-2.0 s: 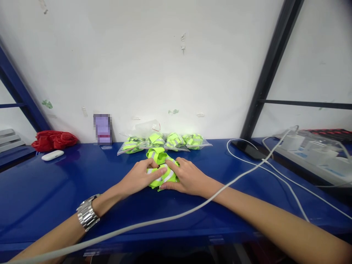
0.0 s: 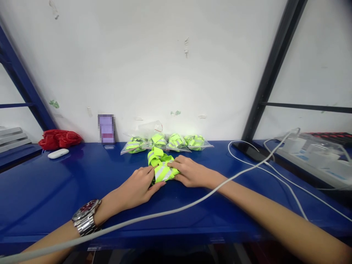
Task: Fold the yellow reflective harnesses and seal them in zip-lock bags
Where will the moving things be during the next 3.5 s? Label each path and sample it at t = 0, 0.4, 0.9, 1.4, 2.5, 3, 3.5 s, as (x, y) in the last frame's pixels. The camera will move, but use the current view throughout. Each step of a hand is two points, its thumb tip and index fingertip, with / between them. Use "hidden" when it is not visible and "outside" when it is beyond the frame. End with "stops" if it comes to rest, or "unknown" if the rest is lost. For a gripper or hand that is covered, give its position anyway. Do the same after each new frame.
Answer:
yellow reflective harness: (163, 167) (169, 175) (169, 173) (169, 172) (169, 168) (172, 167) (176, 166)
left hand: (164, 183)/(158, 178) (164, 168)/(158, 179) (166, 164)/(158, 168) (165, 167)/(168, 165) (169, 159)/(163, 162) (174, 178)/(172, 158) (165, 172)/(170, 160)
right hand: (173, 176)/(168, 169) (169, 172)/(181, 178) (175, 161)/(177, 158) (172, 188)/(172, 170) (171, 154)/(172, 159) (170, 153)/(172, 160) (172, 149)/(179, 161)

